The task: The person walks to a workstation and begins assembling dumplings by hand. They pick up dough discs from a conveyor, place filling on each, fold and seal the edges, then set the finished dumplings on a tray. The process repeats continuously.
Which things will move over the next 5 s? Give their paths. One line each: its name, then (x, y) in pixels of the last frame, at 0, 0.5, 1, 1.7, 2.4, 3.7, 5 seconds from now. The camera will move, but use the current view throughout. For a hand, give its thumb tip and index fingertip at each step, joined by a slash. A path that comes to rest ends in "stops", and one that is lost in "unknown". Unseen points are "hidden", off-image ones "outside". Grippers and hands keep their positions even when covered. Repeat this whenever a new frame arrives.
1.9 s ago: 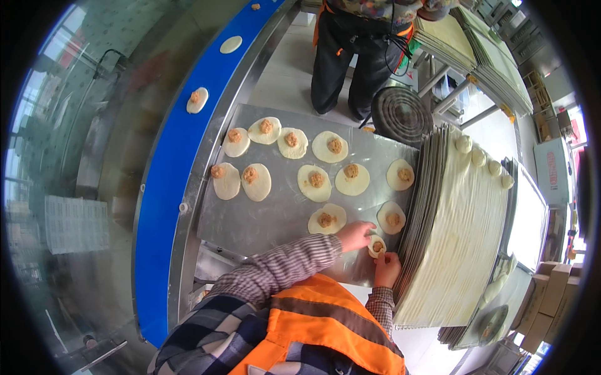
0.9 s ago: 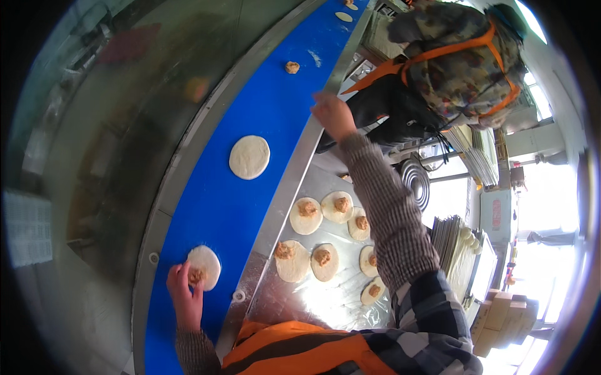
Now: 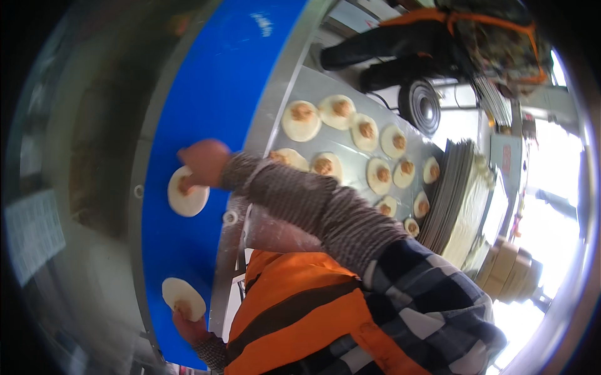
small pleated dumpling: (411, 227) (411, 227) (411, 227) (411, 227) (411, 227) (401, 226) (366, 224)
dough disc with filling: (183, 299) (244, 299) (306, 226) (301, 220) stops
flat dough disc: (188, 192) (189, 262) (355, 180) (355, 192) stops
lump of meat filling: (186, 186) (203, 265) (364, 184) (356, 200) stops
plain dough disc: hidden hidden outside (236, 69) (424, 251) (446, 268) (446, 268)
left hand: (179, 304)/(177, 294) (236, 304)/(231, 291) (299, 229)/(301, 218) (222, 74)/(207, 65) (398, 241)/(400, 230) (401, 231)/(397, 217) (371, 223)/(372, 214)
right hand: (188, 194)/(191, 173) (197, 272)/(185, 246) (362, 180)/(355, 174) (356, 226)/(355, 218) (413, 237)/(414, 229) (408, 230)/(408, 230) (382, 233)/(381, 228)

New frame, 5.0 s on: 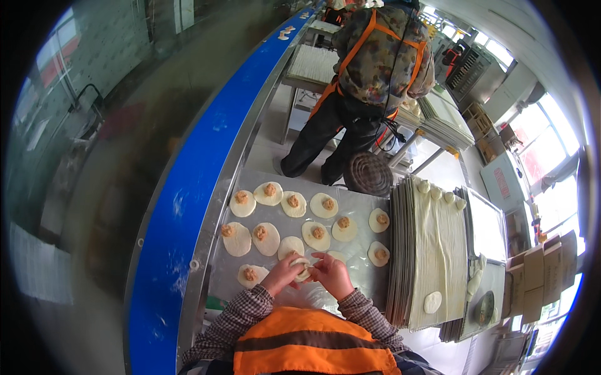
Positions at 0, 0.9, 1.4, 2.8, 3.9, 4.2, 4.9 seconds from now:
small pleated dumpling: (300, 269) (291, 267) (285, 267) (266, 275) (376, 289) stops
dough wrapper with filling: hidden hidden hidden hidden (241, 93) (241, 93) (212, 132)
left hand: (301, 266)/(306, 262) (282, 248)/(298, 261) (281, 253)/(289, 263) (272, 253)/(278, 266) (308, 241)/(314, 245) (222, 152)/(220, 155) (215, 144)/(211, 144)
right hand: (310, 270)/(310, 268) (301, 270)/(305, 267) (292, 269)/(293, 265) (270, 275)/(272, 269) (372, 296)/(383, 280) (368, 299)/(371, 293) (326, 322)/(329, 320)

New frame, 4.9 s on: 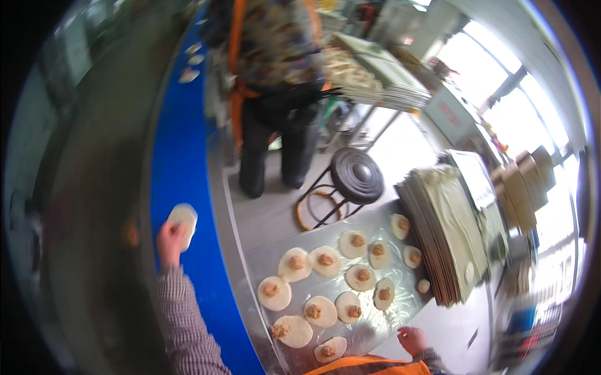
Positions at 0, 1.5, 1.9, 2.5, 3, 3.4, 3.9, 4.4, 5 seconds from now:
dough wrapper with filling: (181, 226) (188, 351) (195, 369) outside (322, 369) (432, 294) (455, 290) (443, 309) (426, 324)
dough disc with filling: (189, 75) (189, 75) (183, 187) (192, 253) (303, 294) (395, 270) stops
left hand: (184, 227)/(178, 227) (196, 346)/(196, 330) (214, 374)/(211, 365) outside/(216, 374) outside/(254, 364) (377, 316)/(366, 301) (406, 299)/(397, 290) (405, 311)/(395, 301) (394, 315)/(386, 304)
right hand: (399, 336)/(399, 333) (203, 315)/(191, 306) (187, 178)/(177, 172) (194, 256)/(204, 236) (293, 305)/(291, 277) (406, 270)/(413, 256) (415, 294)/(411, 291) (410, 299)/(408, 295) (403, 308)/(401, 303)

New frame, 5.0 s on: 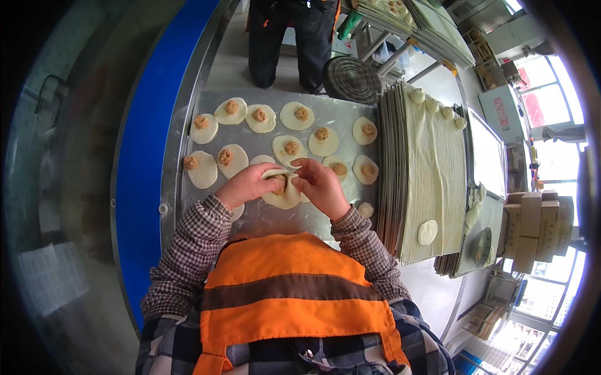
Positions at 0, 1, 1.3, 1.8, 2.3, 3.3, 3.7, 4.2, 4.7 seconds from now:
dough wrapper with filling: (282, 187) (265, 189) (266, 189) (275, 190) (280, 180) (282, 183) (281, 190) (279, 196) (271, 196)
left hand: (281, 184)/(285, 172) (272, 186)/(278, 172) (272, 188)/(277, 178) (281, 190)/(282, 179) (278, 175)/(286, 169) (266, 166)/(281, 172) (272, 169)/(286, 181) stops
right hand: (294, 182)/(296, 175) (283, 186)/(285, 177) (285, 184)/(287, 177) (289, 191)/(291, 186) (295, 185)/(296, 181) (295, 186)/(296, 181) (291, 193)/(293, 186) (290, 195)/(292, 185) (287, 197)/(289, 191)

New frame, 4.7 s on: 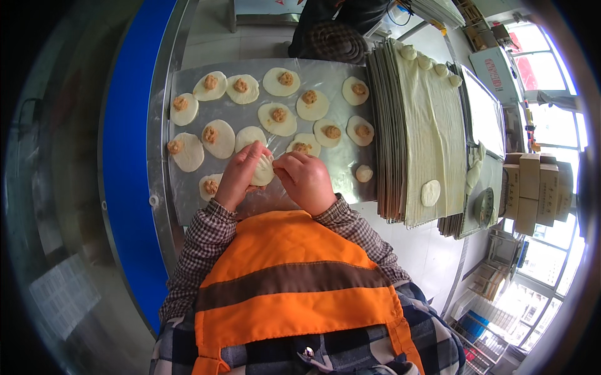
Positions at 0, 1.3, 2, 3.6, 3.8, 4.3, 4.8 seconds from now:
dough wrapper with filling: (262, 170) (255, 170) (271, 175) (460, 101) stops
dough disc with filling: (303, 146) (303, 146) (303, 146) (300, 152) (294, 150) (309, 158) (433, 191)
left hand: (258, 144)/(270, 153) (251, 145)/(261, 157) (277, 134)/(292, 150) (301, 154)/(289, 144) (297, 154)/(289, 143) (288, 151)/(302, 144) (436, 179)/(429, 173)
right hand: (280, 168)/(280, 162) (262, 179)/(259, 162) (301, 190)/(315, 165) (388, 165)/(386, 149) (358, 186)/(359, 171) (419, 210)/(419, 205) (478, 203)/(481, 199)

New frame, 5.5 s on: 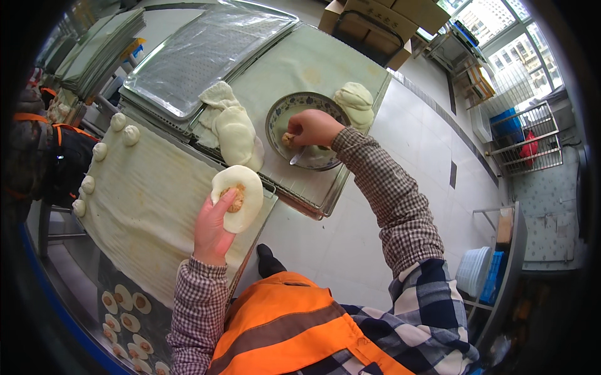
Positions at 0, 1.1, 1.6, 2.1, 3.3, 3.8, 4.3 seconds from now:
dough disc with filling: (237, 198) (231, 177) (215, 213) (170, 295) (141, 361) (131, 354) (135, 356)
pinch of meat filling: (288, 139) (229, 168) (214, 200) (174, 282) hidden hidden hidden
left hand: (230, 190)/(233, 177) (235, 166)/(233, 150) (222, 202)/(220, 180) (171, 274)/(171, 259) (144, 342)/(142, 328) (134, 341)/(133, 327) (136, 339)/(136, 330)
right hand: (292, 142)/(291, 133) (281, 134)/(278, 122) (269, 138)/(264, 128) (189, 251)/(183, 242) (137, 346)/(132, 341) (137, 337)/(133, 331) (140, 338)/(136, 333)

